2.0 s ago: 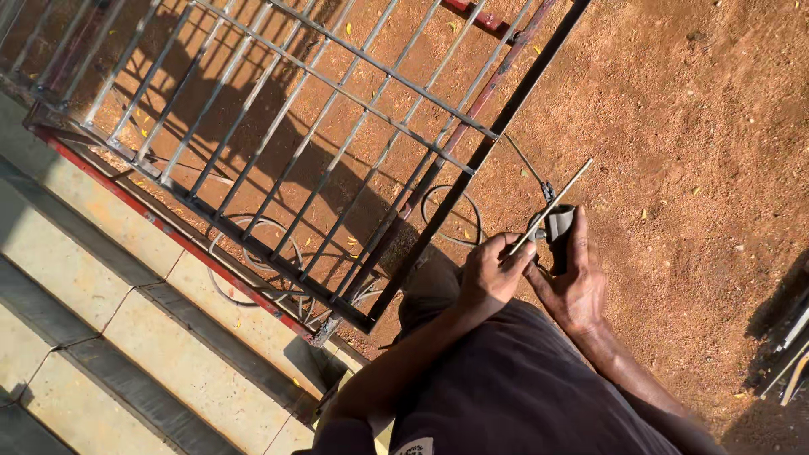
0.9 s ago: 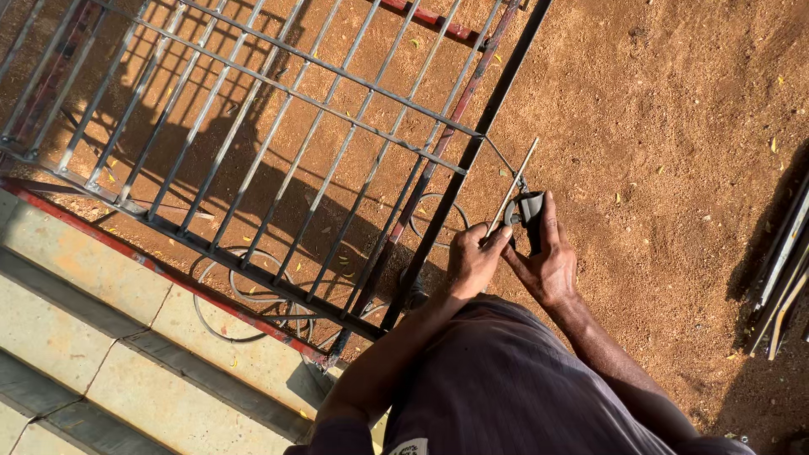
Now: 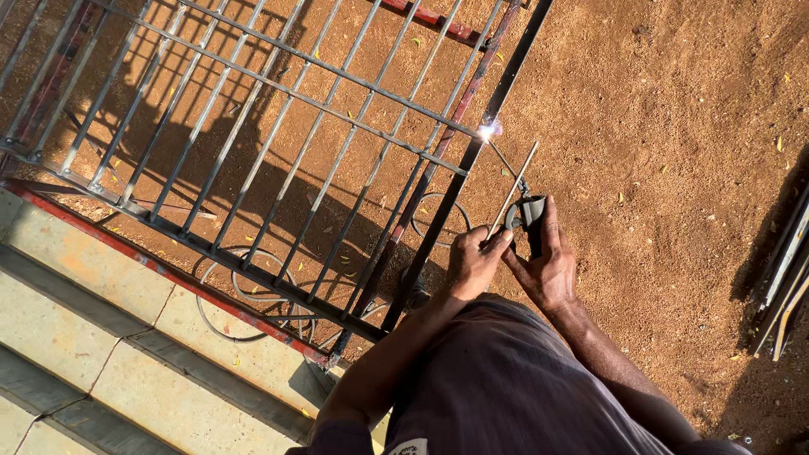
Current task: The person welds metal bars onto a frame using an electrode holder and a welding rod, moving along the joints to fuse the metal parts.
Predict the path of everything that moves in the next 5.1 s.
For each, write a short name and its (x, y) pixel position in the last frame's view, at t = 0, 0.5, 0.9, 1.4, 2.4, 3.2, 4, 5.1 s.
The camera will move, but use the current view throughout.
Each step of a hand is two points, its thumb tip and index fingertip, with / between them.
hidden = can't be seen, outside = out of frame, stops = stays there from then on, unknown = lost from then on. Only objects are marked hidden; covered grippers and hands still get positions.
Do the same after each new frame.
black electrode holder with clamped electrode and cable: (531, 220) (532, 222) (531, 223) (529, 225) (485, 256) (475, 262) (477, 260) (485, 260)
spare thin grey welding rod: (512, 192) (513, 194) (511, 196) (512, 198) (461, 206) (462, 212) (476, 211) (473, 210)
left hand: (509, 233)/(504, 243) (509, 235)/(504, 247) (508, 237)/(504, 246) (508, 237)/(503, 247) (479, 274)/(481, 266) stops
right hand: (501, 251)/(555, 198) (501, 252)/(556, 199) (500, 253)/(553, 201) (499, 253)/(553, 202) (502, 285)/(498, 237) (478, 294)/(480, 235) (482, 295)/(484, 233) (487, 294)/(495, 237)

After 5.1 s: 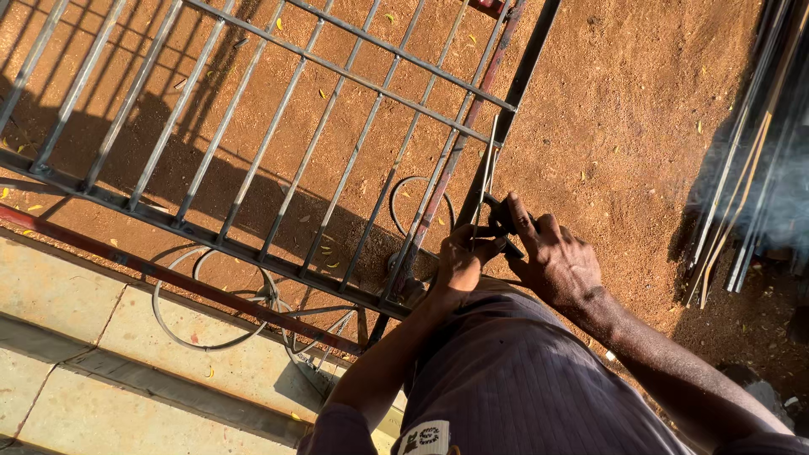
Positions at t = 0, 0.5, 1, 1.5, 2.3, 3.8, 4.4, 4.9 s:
black electrode holder with clamped electrode and cable: (504, 222) (504, 224) (515, 221) (540, 222) (531, 222) (609, 219) (670, 136) (683, 91)
spare thin grey welding rod: (485, 174) (488, 175) (487, 167) (506, 175) (495, 178) (420, 172) (410, 205) (416, 192)
left hand: (500, 241)/(498, 232) (500, 241)/(498, 233) (496, 245)/(488, 237) (499, 245)/(492, 235) (491, 245)/(488, 238) (428, 226)/(425, 217) (413, 237)/(407, 241) (432, 233)/(433, 242)
right hand: (506, 256)/(515, 198) (505, 257)/(516, 199) (507, 256)/(536, 193) (514, 253)/(570, 200) (503, 253)/(557, 201) (567, 234)/(641, 196) (645, 145)/(696, 113) (656, 88)/(676, 57)

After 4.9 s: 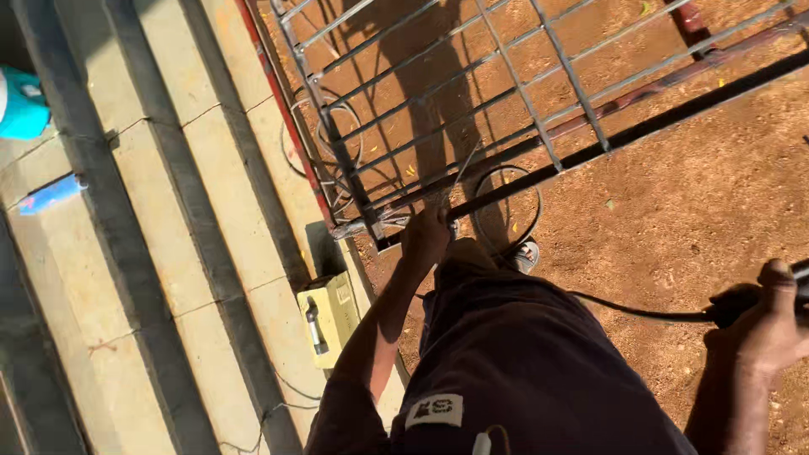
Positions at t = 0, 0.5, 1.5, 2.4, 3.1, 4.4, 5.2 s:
black electrode holder with clamped electrode and cable: (781, 296) (697, 239) hidden (339, 7) outside (356, 43) (362, 54)
spare thin grey welding rod: (461, 172) (418, 198) (424, 179) (413, 183) (398, 179) (486, 171) (488, 176)
left hand: (442, 212)/(440, 220) (407, 243)/(404, 250) (410, 231)/(407, 234) (412, 218)/(413, 228) (428, 196)/(434, 209) (480, 211)/(465, 219) (485, 217)/(469, 222)
right hand: (748, 265)/outside (675, 240)/(674, 244) (395, 61)/(401, 50) (337, 14)/outside outside (362, 64)/(345, 41) (367, 71)/(353, 54)

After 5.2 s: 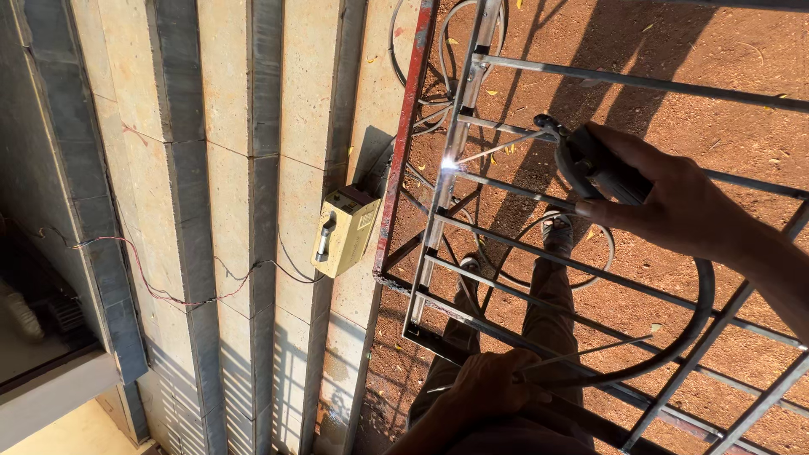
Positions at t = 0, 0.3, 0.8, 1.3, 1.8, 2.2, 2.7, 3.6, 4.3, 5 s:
black electrode holder with clamped electrode and cable: (599, 166) (599, 167) (595, 167) (600, 164) (590, 154) (579, 145) (567, 170) (556, 180) stops
spare thin grey welding rod: (585, 351) (584, 351) (585, 361) (550, 340) (549, 145) (522, 130) (524, 166) (513, 177) stops
left hand: (547, 404)/(532, 361) (545, 402)/(530, 345) (545, 408)/(535, 357) (511, 358)/(490, 363) (591, 212)/(582, 188) (597, 194)/(584, 173) (590, 230)/(578, 207) (576, 235)/(568, 215) stops
right hand: (580, 213)/(590, 134) (578, 215)/(586, 136) (587, 215)/(586, 137) (587, 213)/(587, 135) (584, 205)/(584, 121) (579, 194)/(582, 110) (564, 221)/(561, 137) (552, 228)/(547, 144) (551, 229)/(547, 149) (549, 221)/(550, 142)

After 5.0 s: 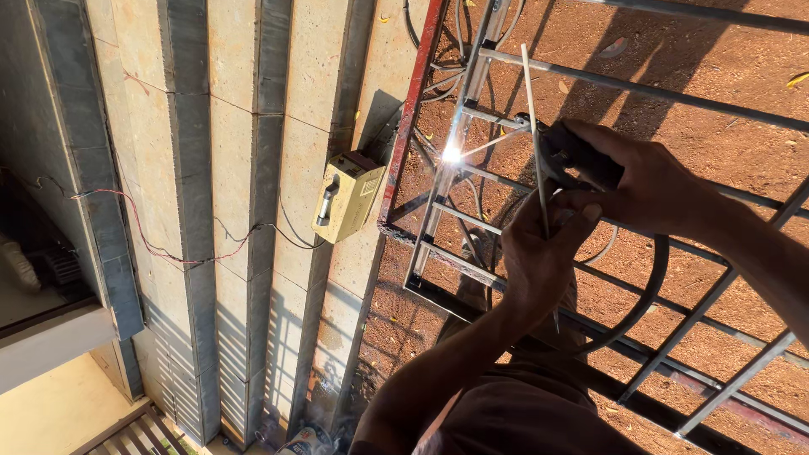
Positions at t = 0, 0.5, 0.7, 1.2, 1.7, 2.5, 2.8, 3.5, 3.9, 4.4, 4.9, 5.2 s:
black electrode holder with clamped electrode and cable: (575, 157) (559, 184) (554, 186) (554, 188) (553, 189) (552, 188) (552, 184) (534, 210) stops
spare thin grey welding rod: (537, 147) (525, 173) (518, 176) (515, 177) (514, 179) (512, 178) (514, 171) (498, 197) (494, 202) stops
left hand: (594, 212)/(586, 196) (575, 241)/(564, 226) (572, 240)/(560, 227) (569, 241)/(558, 224) (568, 241)/(559, 222) (568, 240)/(560, 221) (568, 238)/(558, 223) (549, 260)/(539, 247) stops
right hand: (564, 201)/(571, 120) (552, 230)/(553, 151) (552, 234)/(552, 151) (547, 235)/(550, 155) (547, 233)/(546, 154) (548, 240)/(543, 153) (547, 232)/(547, 147) (526, 254)/(521, 178) stops

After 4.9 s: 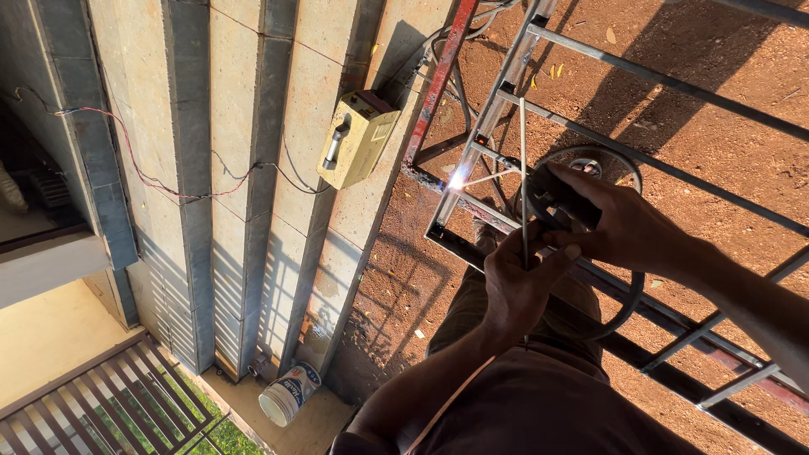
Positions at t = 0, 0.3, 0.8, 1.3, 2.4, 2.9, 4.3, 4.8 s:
black electrode holder with clamped electrode and cable: (559, 200) (561, 200) (552, 201) (668, 203) outside (804, 232) outside outside
spare thin grey welding rod: (523, 185) (524, 185) (514, 190) (553, 190) (793, 24) (776, 42) (578, 195) (565, 195)
left hand: (572, 249)/(561, 238) (573, 250)/(562, 237) (566, 254)/(562, 236) (546, 250)/(547, 260) (669, 136)/(725, 8) (677, 64)/(706, 40) (540, 245)/(532, 230) (540, 245)/(533, 234)
right hand: (548, 244)/(549, 165) (550, 241)/(554, 165) (543, 246)/(551, 165) (644, 215)/(658, 177) outside (793, 266)/(795, 186) outside outside

